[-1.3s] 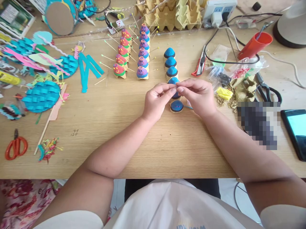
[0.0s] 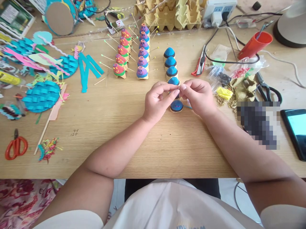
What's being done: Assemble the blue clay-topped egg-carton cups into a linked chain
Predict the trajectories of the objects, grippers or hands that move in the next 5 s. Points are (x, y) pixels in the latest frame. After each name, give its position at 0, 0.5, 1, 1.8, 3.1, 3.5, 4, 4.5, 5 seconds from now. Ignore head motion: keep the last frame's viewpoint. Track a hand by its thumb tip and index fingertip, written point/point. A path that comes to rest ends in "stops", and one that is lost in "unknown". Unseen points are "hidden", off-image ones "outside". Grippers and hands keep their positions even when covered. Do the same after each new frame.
right hand: (180, 83)/(181, 94) (178, 86)/(178, 92) (183, 80)/(183, 87) (179, 84)/(180, 91) (178, 86)/(178, 91) (180, 85)/(179, 91) (178, 85)/(179, 92) stops

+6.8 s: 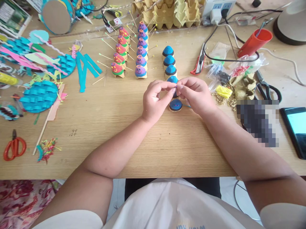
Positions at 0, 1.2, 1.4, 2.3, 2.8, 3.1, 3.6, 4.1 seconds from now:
right hand: (175, 84)/(177, 91) (175, 87)/(176, 89) (175, 87)/(176, 88) (176, 83)/(178, 84) (174, 84)/(179, 86) (171, 87)/(176, 88) (171, 88)/(176, 89) (182, 74)/(185, 88)

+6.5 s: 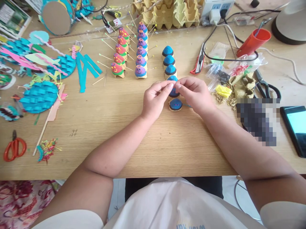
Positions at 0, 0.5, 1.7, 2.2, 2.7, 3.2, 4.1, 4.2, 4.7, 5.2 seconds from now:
tiny piece of purple clay: (174, 84) (174, 84) (177, 86) (177, 91) stops
left hand: (172, 85)/(175, 83) (172, 85)/(174, 83) (172, 85)/(173, 83) (172, 88)/(175, 86) (172, 90)/(175, 88) (174, 91)/(175, 90) (173, 91)/(175, 90) (173, 91)/(175, 89) (171, 92)/(172, 85) (173, 90)/(172, 84)
right hand: (173, 83)/(175, 90) (172, 86)/(173, 90) (176, 84)/(180, 88) (178, 94)/(178, 96) (176, 95)/(177, 96) (178, 93)/(177, 95) (179, 90)/(179, 93) (179, 90)/(178, 93) (179, 88)/(177, 91) (177, 88)/(176, 92)

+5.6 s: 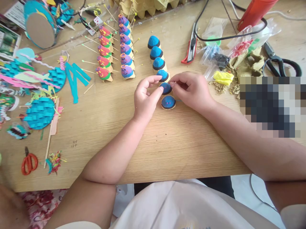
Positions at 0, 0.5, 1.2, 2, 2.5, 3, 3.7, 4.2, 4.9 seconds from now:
tiny piece of purple clay: (166, 86) (164, 87) (159, 87) stops
left hand: (160, 84)/(160, 78) (155, 85)/(159, 79) (161, 83)/(161, 79) (157, 83)/(161, 78) (152, 78)/(154, 75) (154, 82)/(156, 77) (170, 91)/(167, 87) (169, 88)/(167, 87) (171, 90)/(168, 86)
right hand: (167, 83)/(168, 86) (168, 86)/(170, 87) (171, 83)/(168, 85) (172, 83)/(168, 85) (173, 77)/(175, 83) (165, 85)/(173, 85) (166, 85)/(174, 95) (164, 91)/(170, 93) (169, 79)/(174, 93)

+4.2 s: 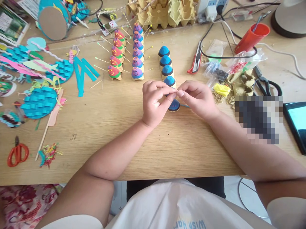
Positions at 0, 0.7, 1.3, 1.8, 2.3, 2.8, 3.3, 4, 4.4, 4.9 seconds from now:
left hand: (178, 93)/(175, 91) (179, 94)/(176, 90) (177, 92)/(176, 91) (165, 86)/(166, 83) (162, 85)/(165, 89) (158, 84)/(163, 85) (158, 83)/(162, 82) (177, 92)/(176, 92) (176, 91)/(175, 94) (173, 89)/(174, 88)
right hand: (176, 94)/(177, 97) (182, 85)/(181, 97) (177, 92)/(178, 96) (182, 84)/(182, 92) (178, 90)/(181, 98) (179, 87)/(180, 95) (177, 86)/(181, 87) (179, 86)/(179, 99) (180, 85)/(178, 98) (178, 88)/(179, 90)

